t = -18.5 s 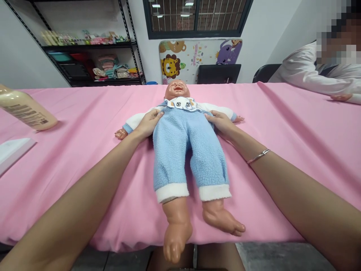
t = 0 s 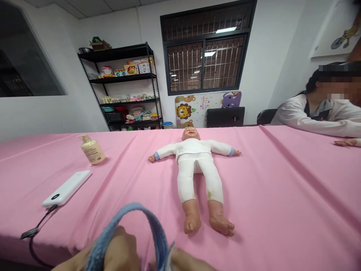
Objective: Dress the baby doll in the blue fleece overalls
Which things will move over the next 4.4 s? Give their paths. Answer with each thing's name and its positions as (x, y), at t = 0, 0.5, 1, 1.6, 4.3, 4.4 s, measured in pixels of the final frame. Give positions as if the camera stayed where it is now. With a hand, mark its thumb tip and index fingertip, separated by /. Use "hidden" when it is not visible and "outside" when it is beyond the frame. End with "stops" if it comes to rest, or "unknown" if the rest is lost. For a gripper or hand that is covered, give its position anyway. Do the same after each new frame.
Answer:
blue fleece overalls: hidden hidden (202, 244) (199, 201) (194, 185) (192, 187)

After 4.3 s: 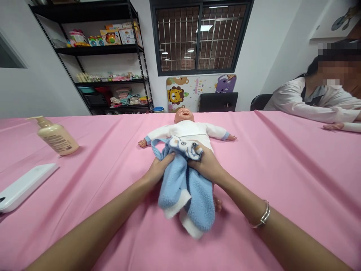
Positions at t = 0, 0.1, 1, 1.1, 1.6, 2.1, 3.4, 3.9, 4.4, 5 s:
blue fleece overalls: (186, 179) (184, 181) (184, 184) (182, 184) (184, 190) (191, 163) (185, 203) (189, 184) (192, 173) (196, 169)
right hand: (190, 161)/(185, 148) (188, 164)/(182, 147) (188, 166)/(186, 161) (187, 163)/(184, 157) (183, 165)/(181, 165) (216, 135)/(212, 132) unknown

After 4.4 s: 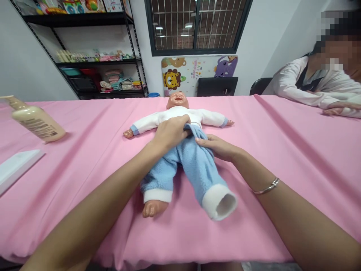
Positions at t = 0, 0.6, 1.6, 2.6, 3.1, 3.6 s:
blue fleece overalls: (185, 157) (189, 153) (185, 145) (183, 150) (184, 152) (186, 155)
baby doll: (182, 129) (182, 129) (182, 129) (180, 134) (181, 135) (183, 137)
left hand: (189, 129)/(188, 126) (189, 150)/(200, 126) (172, 128)/(167, 122) (161, 139)/(164, 136) unknown

